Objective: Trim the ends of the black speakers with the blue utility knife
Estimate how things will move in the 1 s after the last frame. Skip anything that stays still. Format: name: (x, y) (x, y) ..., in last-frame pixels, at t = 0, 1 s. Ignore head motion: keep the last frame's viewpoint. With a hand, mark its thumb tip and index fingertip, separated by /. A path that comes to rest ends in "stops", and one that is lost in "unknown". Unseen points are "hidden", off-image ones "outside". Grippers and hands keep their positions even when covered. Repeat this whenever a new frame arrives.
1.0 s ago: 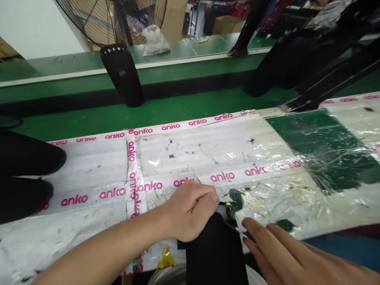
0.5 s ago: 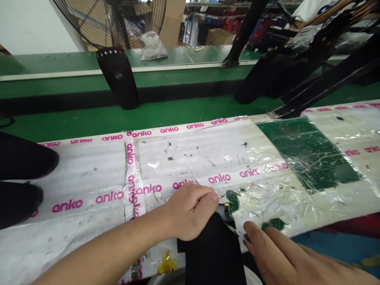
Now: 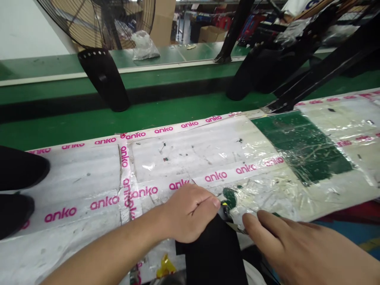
black fabric speaker: (214, 252) (212, 265)
right hand: (280, 245)/(238, 220) (270, 240)/(236, 225)

